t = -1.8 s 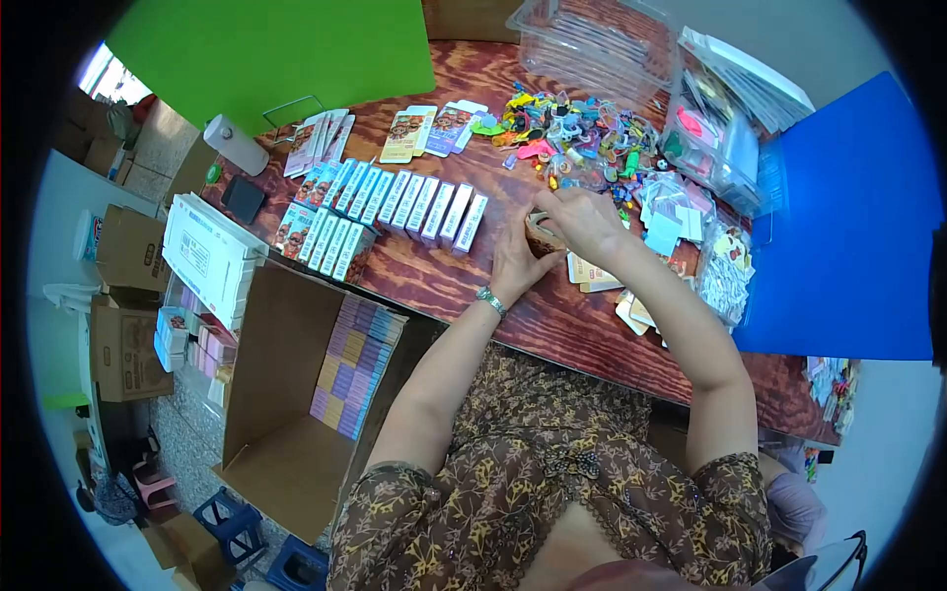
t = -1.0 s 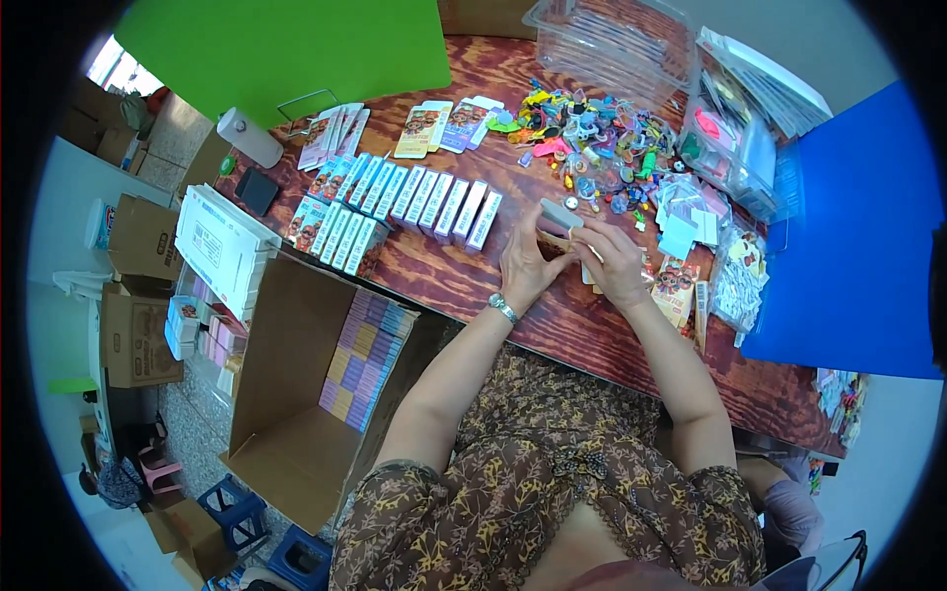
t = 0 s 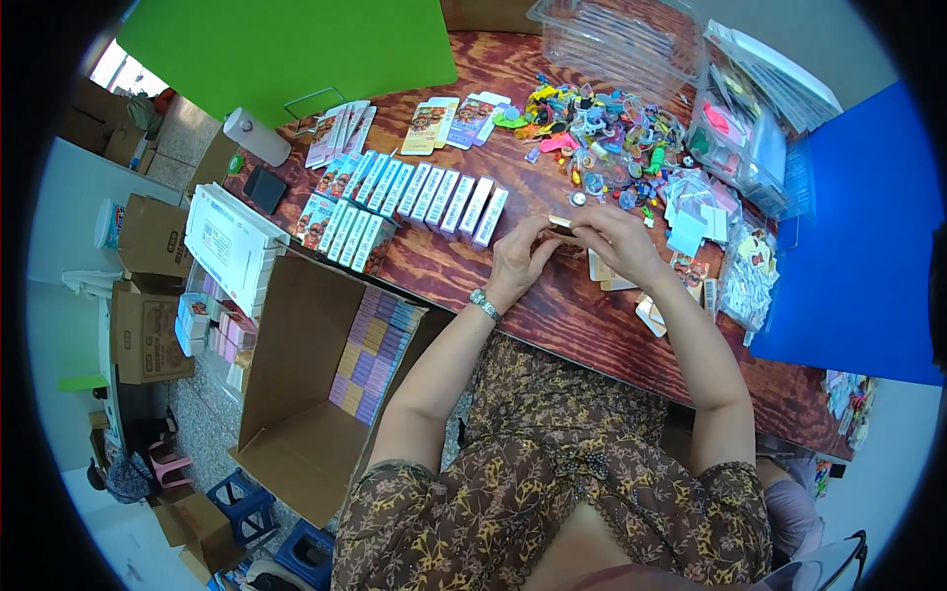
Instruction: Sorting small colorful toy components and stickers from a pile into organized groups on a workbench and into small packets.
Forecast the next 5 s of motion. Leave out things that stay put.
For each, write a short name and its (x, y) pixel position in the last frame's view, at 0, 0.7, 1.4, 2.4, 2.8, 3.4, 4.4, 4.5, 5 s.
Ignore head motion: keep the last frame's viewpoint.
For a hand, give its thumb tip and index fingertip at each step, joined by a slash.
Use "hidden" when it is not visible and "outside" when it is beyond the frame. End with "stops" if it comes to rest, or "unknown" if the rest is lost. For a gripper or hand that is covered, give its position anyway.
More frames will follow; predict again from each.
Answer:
yellow printed carton: (562, 230) (562, 236) (561, 253) (391, 252) stops
light blue card: (687, 233) (687, 233) (687, 233) (687, 233) (687, 233) (686, 234) (613, 237) (639, 225) (603, 254)
left hand: (554, 241)/(548, 219) (554, 240)/(552, 219) (547, 263)/(547, 240) (587, 313)/(565, 231) (610, 325)/(609, 228) (608, 294)/(592, 230) (609, 291)/(588, 236) (611, 290)/(581, 243) (606, 286)/(580, 238)
right hand: (578, 235)/(575, 225) (578, 243)/(565, 224) (593, 253)/(586, 214) (599, 251)/(591, 236) (622, 256)/(611, 241) (699, 230)/(705, 214) (635, 241)/(640, 237) (663, 239)/(666, 232) (627, 266)/(625, 252)

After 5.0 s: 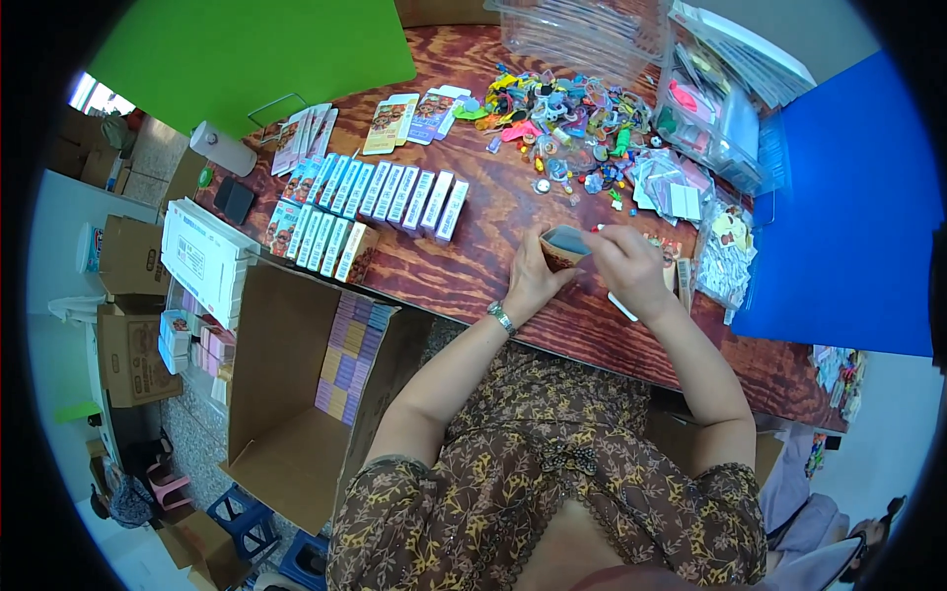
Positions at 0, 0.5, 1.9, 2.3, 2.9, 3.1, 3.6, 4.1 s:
yellow printed carton: (562, 250) (558, 241) (556, 243) (557, 242) (562, 225) (570, 215) stops
small clear plastic bag: hidden hidden (581, 172) (579, 180) (589, 181) (588, 177) (575, 178) (559, 176)
left hand: (577, 272)/(547, 225) (571, 266)/(542, 220) (570, 272)/(539, 215) (570, 271)/(541, 217) (569, 272)/(525, 205) (525, 195)/(508, 175) (550, 168)/(547, 161) (551, 168)/(544, 160)
right hand: (595, 250)/(591, 236) (586, 157)/(593, 125) (593, 164)/(600, 162) (592, 170)/(597, 167) (610, 186)/(612, 177) (613, 186)/(616, 177) (606, 183)/(603, 180) (586, 200)/(577, 192)

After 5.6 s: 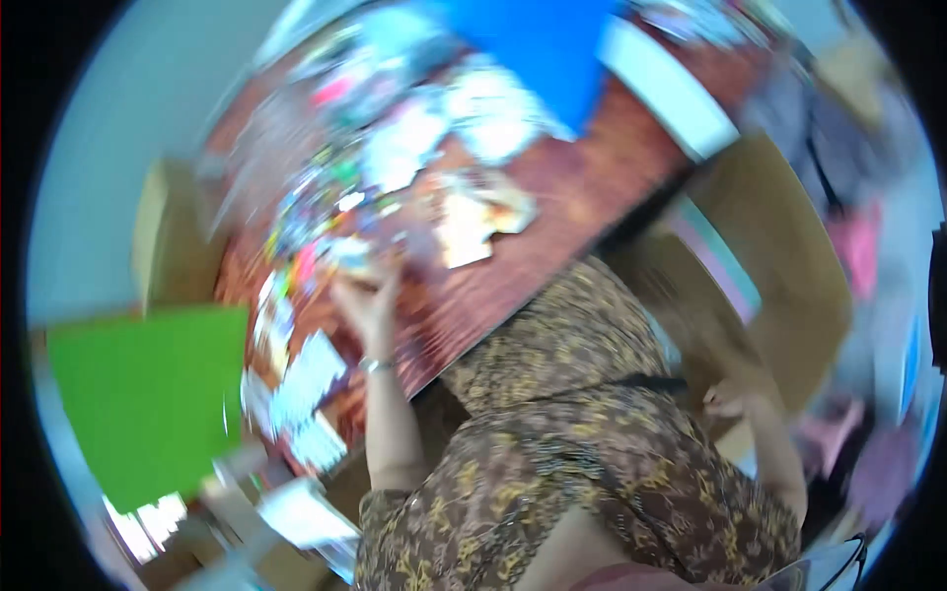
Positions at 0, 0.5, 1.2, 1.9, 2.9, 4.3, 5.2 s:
yellow printed carton: (355, 262) (349, 312) (350, 315) (368, 302) (347, 313) (345, 312) (373, 303)
green plastic toy: (332, 182) (332, 182) (351, 174) (717, 364) hidden hidden hidden
small yellow toy: hidden hidden hidden hidden hidden (333, 204) (747, 444)
left hand: (369, 269)/(349, 264) (413, 282)/(351, 290) (420, 278)/(357, 283) (396, 285)/(342, 286) (421, 279)/(358, 288) (418, 281)/(360, 283) (400, 286)/(347, 288)
right hand: (709, 409)/(711, 400) (405, 191)/(402, 183) (359, 178)/(357, 161) (710, 372)/(705, 357) (345, 218)/(337, 208) (341, 212)/(330, 204) (744, 434)/(746, 415)

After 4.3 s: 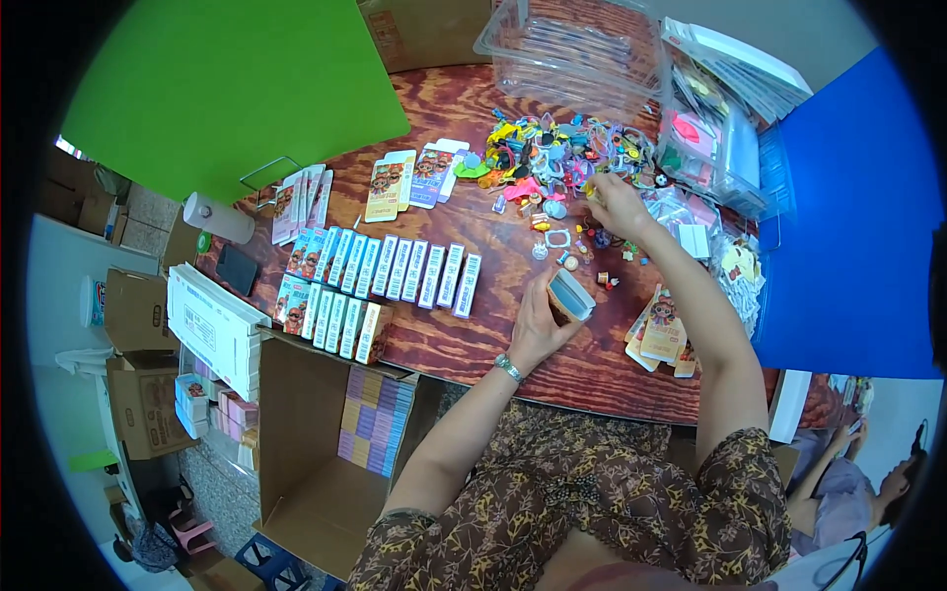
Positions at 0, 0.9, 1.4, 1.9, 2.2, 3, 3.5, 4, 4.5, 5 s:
yellow printed carton: (568, 298) (526, 280) (542, 303) (560, 303) (559, 302) (563, 299) (564, 298) (556, 293) (546, 277) (555, 281)
light blue card: (568, 295) (552, 299) (543, 301) (560, 300) (559, 300) (562, 296) (564, 295) (555, 289) hidden hidden
small yellow toy: (590, 189) outside hidden hidden hidden hidden hidden hidden hidden hidden
purple toy packet: hidden hidden hidden hidden hidden hidden (577, 163) (592, 182) (578, 254) (562, 276)
left hand: (579, 317)/(551, 267) (559, 300)/(529, 252) (571, 319)/(532, 279) (578, 318)/(543, 275) (577, 319)/(546, 274) (576, 316)/(545, 272) (581, 318)/(547, 268) (580, 313)/(543, 269) (570, 288)/(529, 260) (575, 295)/(537, 261)
right hand: (587, 202)/(588, 186) outside (661, 352)/(659, 337) (555, 192)/(548, 159) (605, 241)/(582, 216) (581, 170)/(584, 159) (581, 176)/(580, 159) (601, 192)/(599, 192) (603, 250)/(594, 236) (574, 279)/(565, 263)

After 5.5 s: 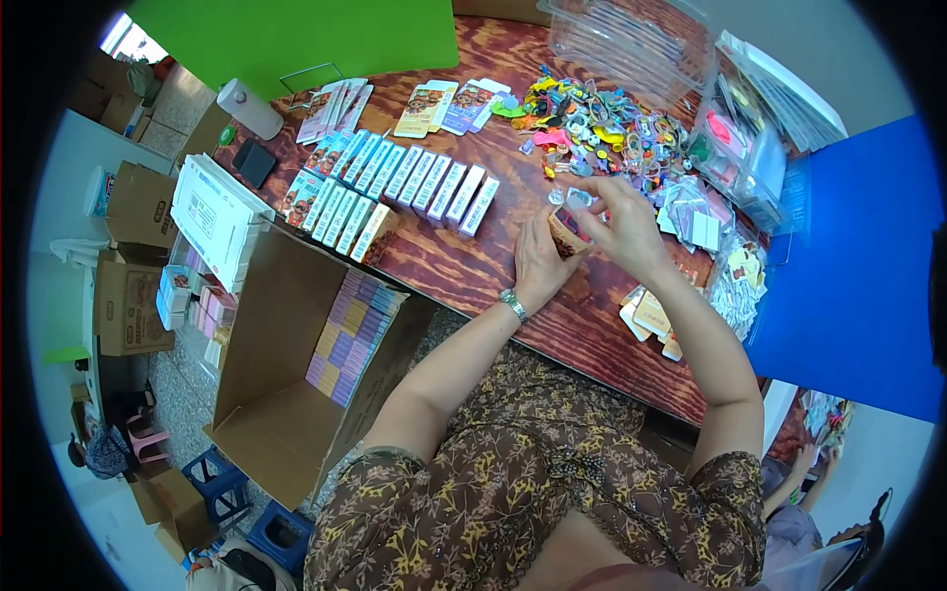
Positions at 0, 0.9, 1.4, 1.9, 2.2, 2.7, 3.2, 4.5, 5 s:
yellow printed carton: (567, 233) (554, 237) (548, 236) (547, 234) (551, 234) (555, 235) (558, 241) (559, 241) (580, 249)
purple toy packet: (570, 225) (558, 242) (552, 241) (551, 239) (555, 239) (558, 239) (559, 242) (563, 240) hidden
small pale sticker: hidden hidden hidden hidden (716, 291) (737, 272) (735, 238) (725, 278) (589, 224)
left hand: (587, 250)/(552, 205) (578, 262)/(547, 214) (573, 262)/(544, 211) (573, 260)/(544, 210) (574, 260)/(547, 212) (577, 261)/(549, 214) (579, 267)/(553, 219) (581, 266)/(553, 220) (593, 268)/(572, 221)
right hand: (580, 209)/(582, 191) (742, 269)/(747, 263) (736, 278)/(741, 280) (703, 294)/(705, 285) (716, 290)/(717, 286) (737, 268)/(734, 267) (733, 243)/(732, 230) (727, 277)/(727, 281) (600, 241)/(604, 230)

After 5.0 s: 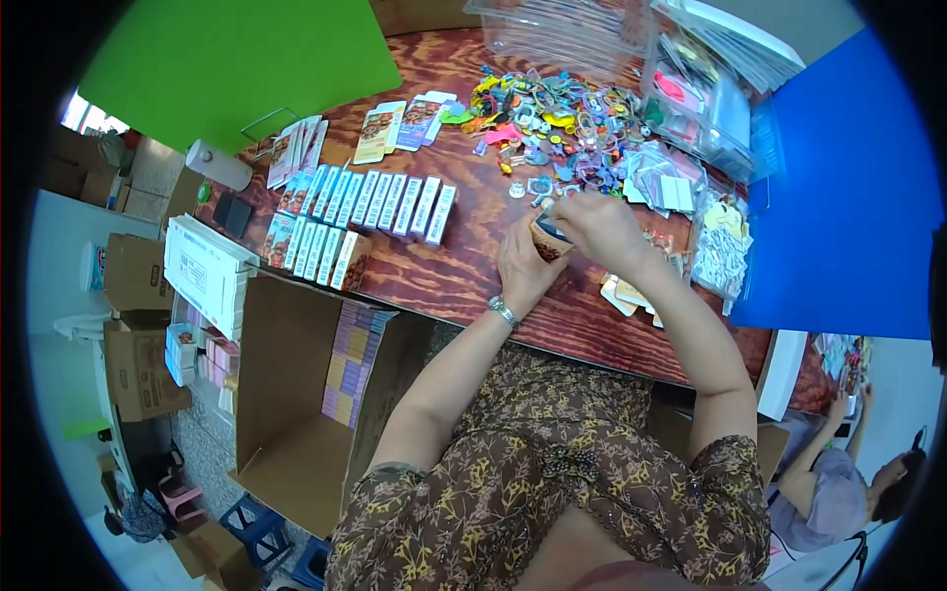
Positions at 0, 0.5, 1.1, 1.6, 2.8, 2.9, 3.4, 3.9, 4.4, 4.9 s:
left hand: (566, 253)/(535, 212) (568, 256)/(521, 204) (557, 254)/(522, 214) (535, 241)/(530, 223) (534, 239)/(532, 217) (534, 243)/(532, 222) (534, 244)/(523, 218) (540, 248)/(534, 223) (536, 250)/(533, 226) (552, 255)/(527, 207)
right hand: (562, 226)/(563, 214) (558, 233)/(553, 217) (571, 240)/(565, 225) (563, 224)/(557, 208) (559, 248)/(543, 231) (560, 251)/(544, 232) (554, 245)/(539, 223) (552, 237)/(540, 222) (552, 245)/(539, 228) (552, 234)/(541, 217)

